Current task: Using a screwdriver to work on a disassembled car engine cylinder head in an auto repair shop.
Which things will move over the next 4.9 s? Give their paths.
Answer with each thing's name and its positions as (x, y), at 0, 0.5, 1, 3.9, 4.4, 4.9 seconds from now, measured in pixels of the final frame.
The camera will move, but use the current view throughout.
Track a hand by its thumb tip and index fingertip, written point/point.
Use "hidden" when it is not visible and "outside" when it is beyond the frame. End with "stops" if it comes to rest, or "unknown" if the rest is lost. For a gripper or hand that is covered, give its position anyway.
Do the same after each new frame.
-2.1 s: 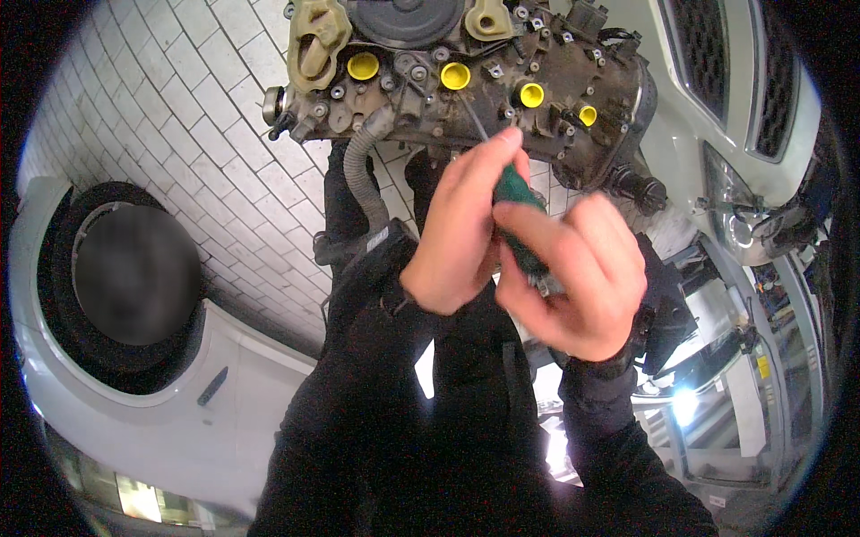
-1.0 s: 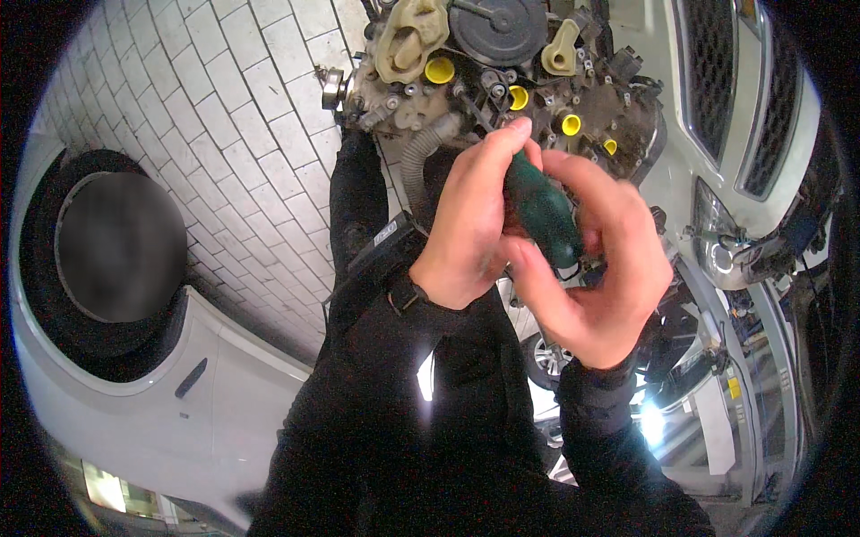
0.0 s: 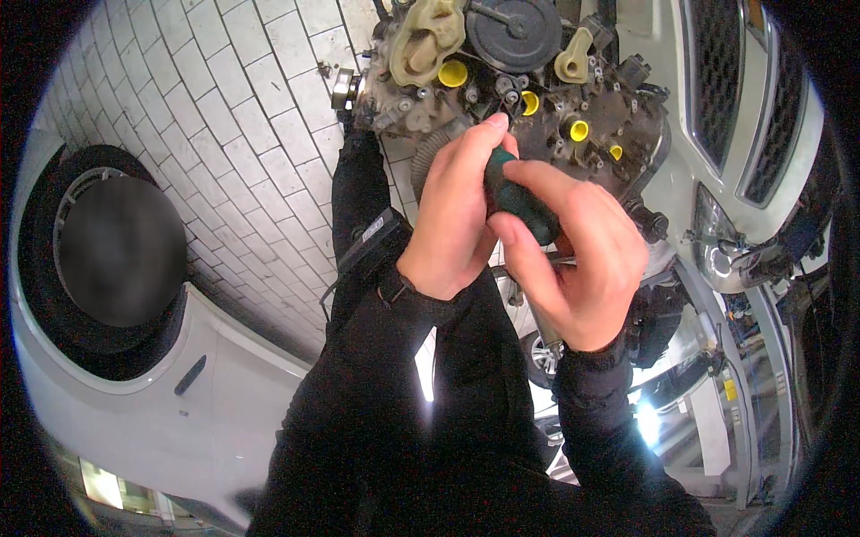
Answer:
green-handled screwdriver: (499, 172) (499, 200) (671, 448) hidden hidden hidden
left hand: (493, 119)/(512, 150) (503, 137)/(520, 166) (530, 464)/(532, 448) unknown
right hand: (519, 216)/(520, 176) (509, 243)/(524, 192) (661, 451)/(678, 446) unknown

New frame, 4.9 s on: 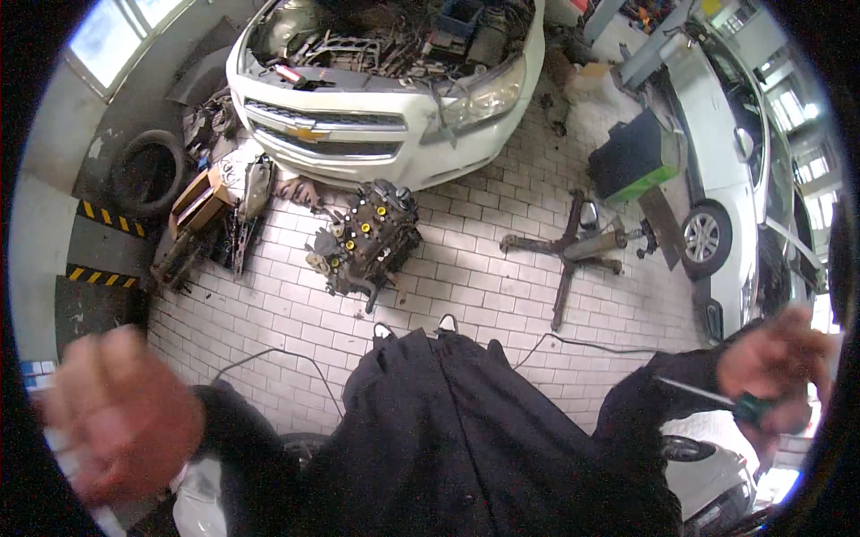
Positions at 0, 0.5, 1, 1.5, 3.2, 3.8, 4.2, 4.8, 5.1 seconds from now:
green-handled screwdriver: hidden (534, 355) (512, 368) (498, 329) (332, 249) (347, 303) (322, 230) (350, 68) (356, 78)

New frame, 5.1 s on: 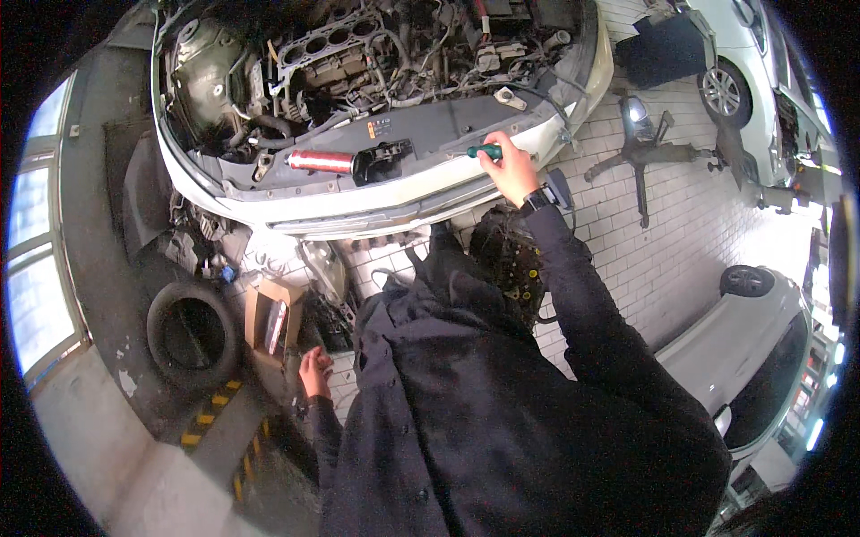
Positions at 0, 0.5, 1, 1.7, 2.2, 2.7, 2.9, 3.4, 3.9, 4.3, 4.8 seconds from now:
green-handled screwdriver: (476, 152) (477, 149) (460, 134) (455, 140) (481, 124) (507, 132) (507, 130) (500, 123) (501, 133) (524, 135) (543, 122)
left hand: (313, 350)/(319, 348) (309, 359)/(316, 356) (308, 342)/(313, 339) (339, 259)/(343, 258) (337, 281)/(341, 281) (335, 324)/(339, 323) (331, 315)/(336, 312) (334, 326)/(339, 323) (326, 335)/(331, 332) (326, 344)/(329, 340) (320, 324)/(325, 321)
right hand: (481, 154)/(491, 144) (480, 151)/(491, 142) (454, 144)/(463, 133) (453, 135)/(458, 120) (480, 119)/(490, 120) (510, 122)/(516, 124) (510, 121)/(518, 124) (494, 121)/(500, 107) (501, 127)/(512, 112) (528, 132)/(538, 126) (547, 120)/(555, 118)

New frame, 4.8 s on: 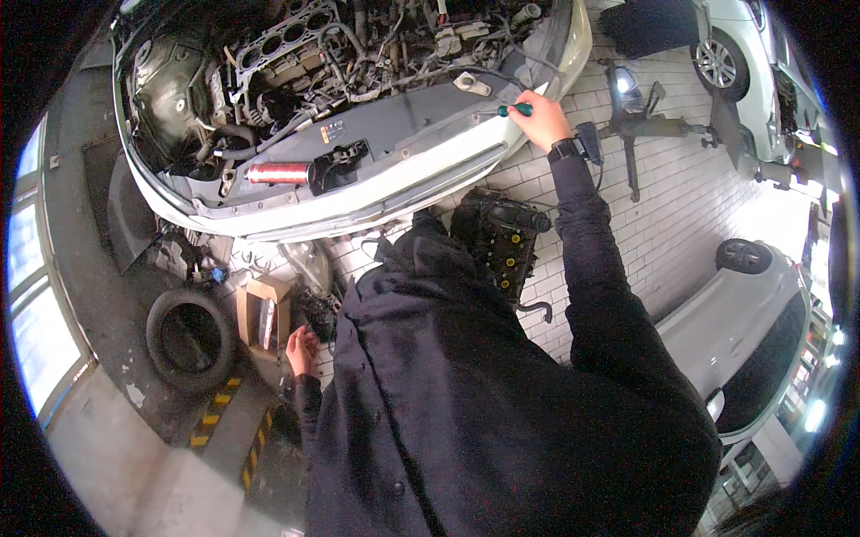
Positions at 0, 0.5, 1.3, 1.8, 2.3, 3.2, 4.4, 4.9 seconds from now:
green-handled screwdriver: (505, 111) (507, 113) (497, 106) (541, 92) (539, 93) (537, 91) (537, 92) (470, 109)
right hand: (509, 109)/(520, 105) (508, 105)/(524, 107) (485, 99)/(497, 90) (545, 80)/(555, 84) (539, 82)/(551, 86) (540, 78)/(551, 82) (539, 85)/(551, 78) (471, 111)/(479, 105)

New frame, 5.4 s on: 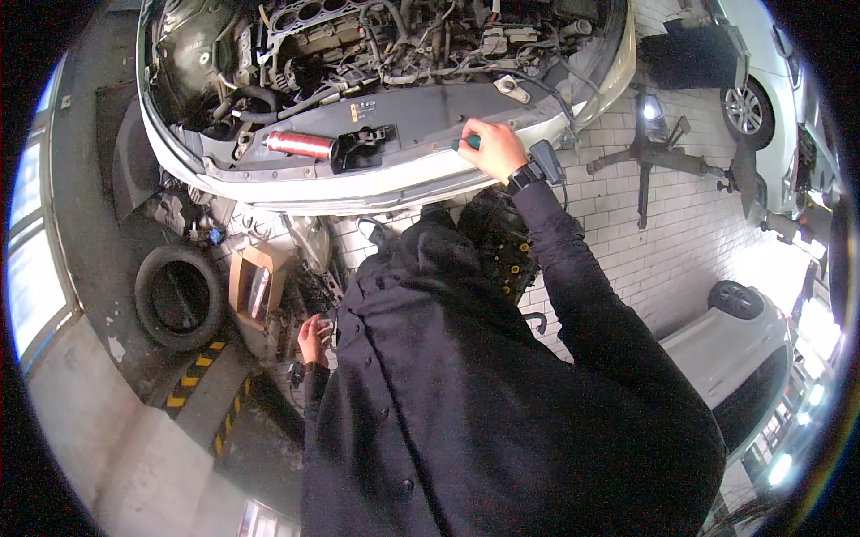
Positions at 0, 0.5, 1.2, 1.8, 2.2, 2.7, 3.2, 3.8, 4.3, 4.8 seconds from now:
green-handled screwdriver: (465, 142) (461, 147) (461, 144) (447, 132) (445, 145) (317, 165) (317, 167) (323, 167) (305, 165) (270, 169)
left hand: (313, 318)/(317, 314) (299, 313)/(303, 309) (302, 313)/(307, 310) (307, 310)/(312, 306) (320, 320)/(325, 316) (304, 319)/(308, 316) (275, 280)/(279, 275) (287, 265)/(289, 261) (292, 266)/(294, 263) (290, 276)/(292, 272)
right hand: (461, 145)/(470, 136) (464, 150)/(474, 144) (463, 146)/(475, 141) (447, 134)/(458, 116) (447, 142)/(456, 125) (317, 165)/(329, 150) (315, 166)/(326, 152) (322, 167)/(333, 151) (300, 167)/(300, 140) (270, 171)/(271, 153)

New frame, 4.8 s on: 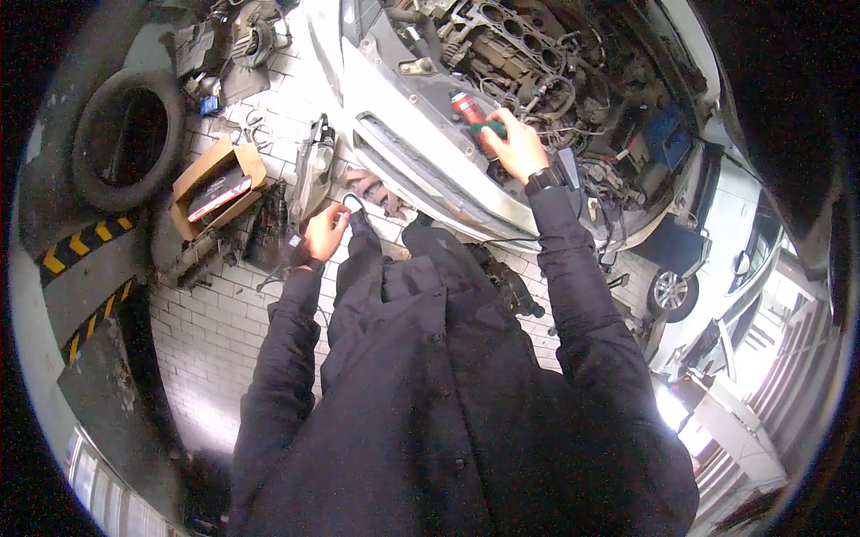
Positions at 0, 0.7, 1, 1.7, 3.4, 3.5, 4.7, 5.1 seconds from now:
green-handled screwdriver: (481, 129) (467, 121) (465, 122) (457, 115) (431, 94) (431, 94) (476, 279) (457, 328)
left hand: (344, 216)/(345, 212) (328, 224)/(329, 222) (331, 223)/(331, 220) (324, 225)/(325, 223) (316, 233)/(317, 231) (315, 233)/(317, 231) (336, 197)/(334, 197) (321, 203)/(323, 202)
right hand: (485, 132)/(493, 120) (471, 122)/(480, 111) (468, 112)/(479, 106) (461, 118)/(466, 107) (430, 84)/(436, 64) (432, 84)/(439, 65) (485, 285)/(486, 279) (459, 333)/(461, 328)

